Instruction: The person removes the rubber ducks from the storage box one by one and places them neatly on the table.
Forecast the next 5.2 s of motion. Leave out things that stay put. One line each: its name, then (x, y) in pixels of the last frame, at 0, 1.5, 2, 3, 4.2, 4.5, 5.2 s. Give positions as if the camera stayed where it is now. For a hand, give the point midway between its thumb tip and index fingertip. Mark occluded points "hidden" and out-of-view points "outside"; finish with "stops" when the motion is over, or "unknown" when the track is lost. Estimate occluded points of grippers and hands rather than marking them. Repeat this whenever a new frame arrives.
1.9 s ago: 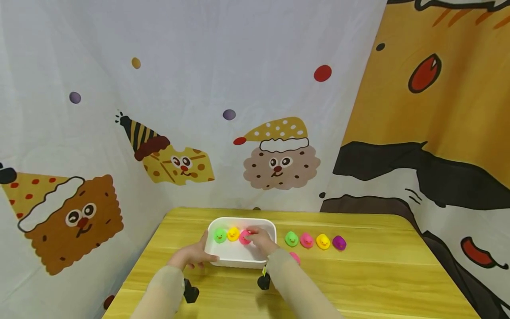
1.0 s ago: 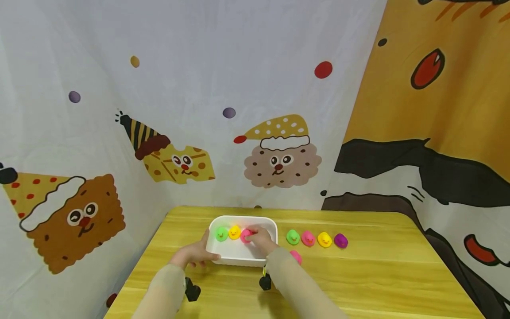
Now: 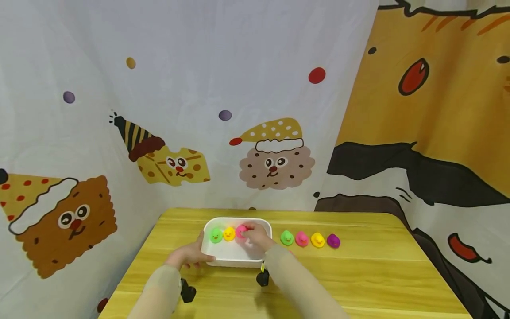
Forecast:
pink rubber duck: (241, 231) (265, 223) (278, 224) (301, 236) (306, 260) stops
right hand: (242, 231) (266, 222) (280, 224) (305, 236) (310, 260) stops

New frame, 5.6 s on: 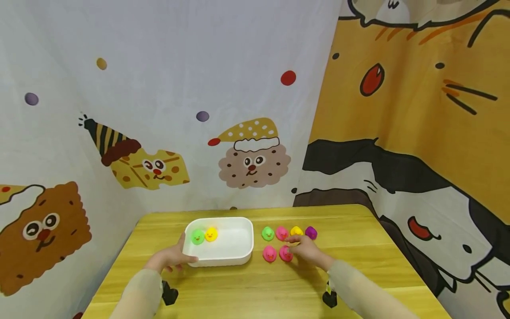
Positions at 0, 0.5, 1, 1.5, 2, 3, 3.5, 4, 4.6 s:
right hand: (288, 247) (271, 223) (243, 221) (224, 220) (215, 226) (210, 231) (210, 233) (211, 235) (215, 231)

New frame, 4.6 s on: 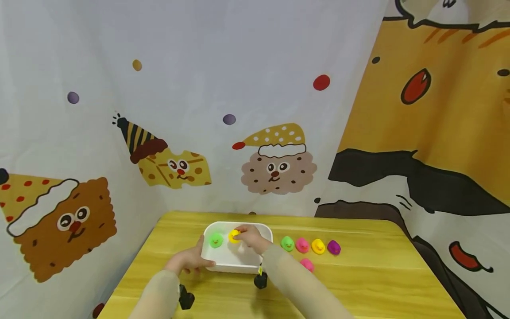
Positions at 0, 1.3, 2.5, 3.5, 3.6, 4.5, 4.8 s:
yellow rubber duck: (234, 237) (254, 236) (300, 236) (321, 254) (322, 256) (324, 266) (324, 266)
right hand: (234, 236) (255, 235) (303, 235) (325, 253) (326, 256) (328, 265) (328, 267)

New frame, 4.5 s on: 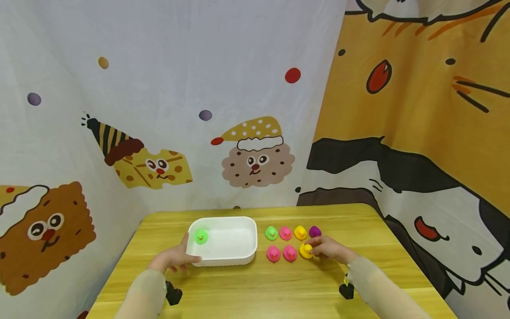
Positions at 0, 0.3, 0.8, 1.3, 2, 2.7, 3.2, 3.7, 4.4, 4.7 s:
right hand: (309, 250) (309, 252) (307, 244) (283, 234) (247, 230) (225, 227) (213, 230) (207, 235) (202, 237) (201, 237)

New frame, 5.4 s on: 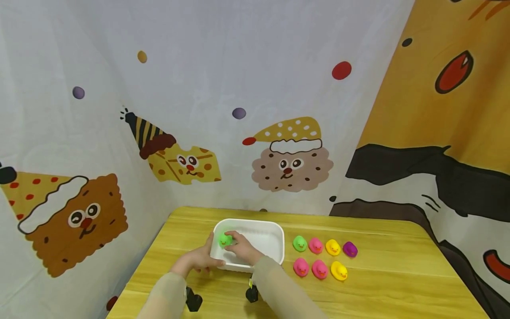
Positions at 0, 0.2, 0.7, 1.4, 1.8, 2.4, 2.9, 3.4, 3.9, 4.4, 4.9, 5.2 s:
green rubber duck: (225, 239) (225, 239) (224, 243) (223, 244) (224, 242) (236, 236) (245, 231) (254, 232) (262, 231) (272, 227) (282, 225) (290, 226)
right hand: (225, 243) (225, 242) (223, 245) (221, 247) (223, 246) (234, 239) (243, 233) (253, 233) (262, 231) (272, 226) (283, 224) (292, 225)

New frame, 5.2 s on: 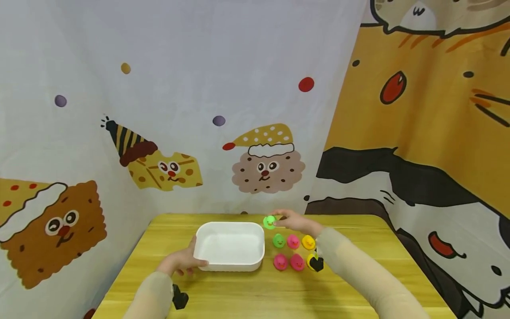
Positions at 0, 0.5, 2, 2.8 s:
green rubber duck: (269, 222) (285, 219) (312, 225) (323, 237)
right hand: (271, 221) (287, 218) (315, 225) (326, 237)

